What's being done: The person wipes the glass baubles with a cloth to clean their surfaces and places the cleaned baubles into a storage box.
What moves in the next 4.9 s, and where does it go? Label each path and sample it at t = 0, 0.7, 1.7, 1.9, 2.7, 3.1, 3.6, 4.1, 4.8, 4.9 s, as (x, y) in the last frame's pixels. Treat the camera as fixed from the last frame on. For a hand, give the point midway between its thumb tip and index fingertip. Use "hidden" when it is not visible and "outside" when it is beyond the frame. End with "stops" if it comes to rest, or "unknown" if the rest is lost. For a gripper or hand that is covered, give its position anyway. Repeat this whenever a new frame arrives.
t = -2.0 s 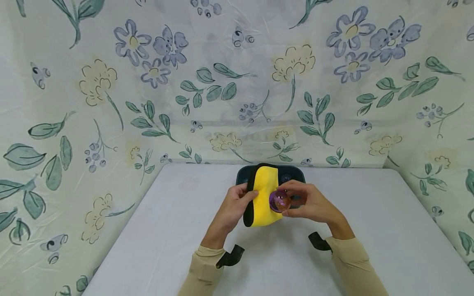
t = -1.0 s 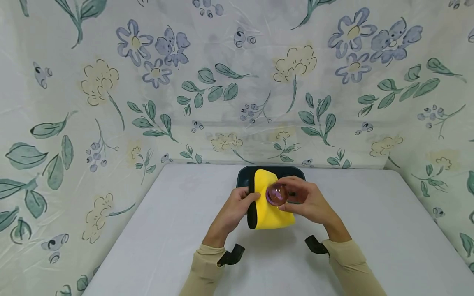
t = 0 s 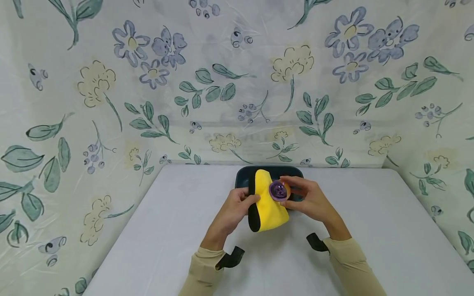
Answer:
purple glass bauble: (280, 191) (280, 197) (273, 199) (274, 196) (279, 189) (280, 192) (281, 194) (277, 201) (275, 198) (276, 196)
right hand: (268, 190) (269, 198) (262, 200) (264, 195) (267, 188) (269, 192) (270, 194) (266, 201) (265, 198) (265, 196)

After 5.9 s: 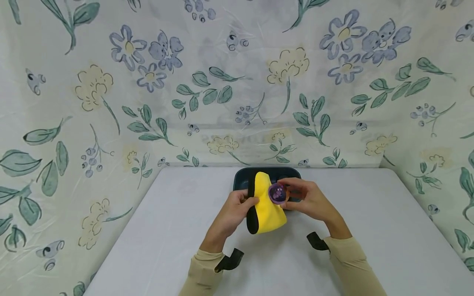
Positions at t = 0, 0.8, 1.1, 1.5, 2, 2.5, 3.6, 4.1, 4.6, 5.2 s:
yellow cloth with black trim: (264, 206) (261, 201) (260, 199) (259, 199) (260, 202) (263, 205) (261, 203) (260, 200) (257, 198) (259, 201)
purple glass bauble: (278, 193) (278, 199) (277, 203) (274, 205) (273, 203) (274, 194) (278, 197) (277, 200) (274, 207) (271, 207)
right hand: (268, 193) (266, 199) (265, 203) (263, 205) (262, 204) (263, 195) (266, 197) (266, 200) (262, 207) (261, 207)

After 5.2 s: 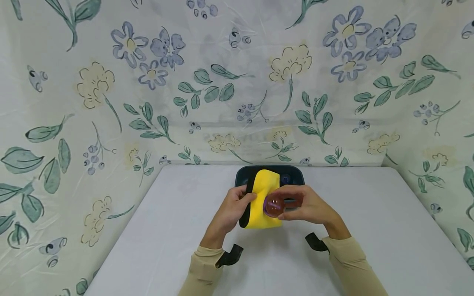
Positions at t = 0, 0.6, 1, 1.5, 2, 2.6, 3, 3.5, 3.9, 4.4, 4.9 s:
yellow cloth with black trim: (261, 200) (262, 203) (264, 203) (262, 201) (260, 198) (260, 199) (261, 201) (262, 204) (263, 206) (268, 211) (262, 232)
purple glass bauble: (273, 206) (274, 199) (277, 196) (278, 197) (279, 199) (276, 205) (275, 206) (275, 205) (275, 205) (276, 201) (281, 184)
left hand: (246, 192) (247, 193) (247, 194) (247, 192) (247, 190) (247, 191) (247, 193) (249, 193) (249, 195) (248, 199) (241, 217)
right hand: (263, 205) (263, 199) (267, 195) (267, 197) (267, 199) (264, 205) (263, 206) (264, 204) (264, 203) (266, 200) (271, 184)

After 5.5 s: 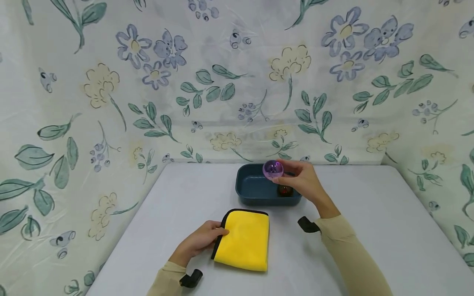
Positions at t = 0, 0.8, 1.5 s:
purple glass bauble: (273, 170) (262, 169) (255, 180)
left hand: (219, 229) (206, 237) (205, 238)
right hand: (263, 170) (251, 169) (244, 180)

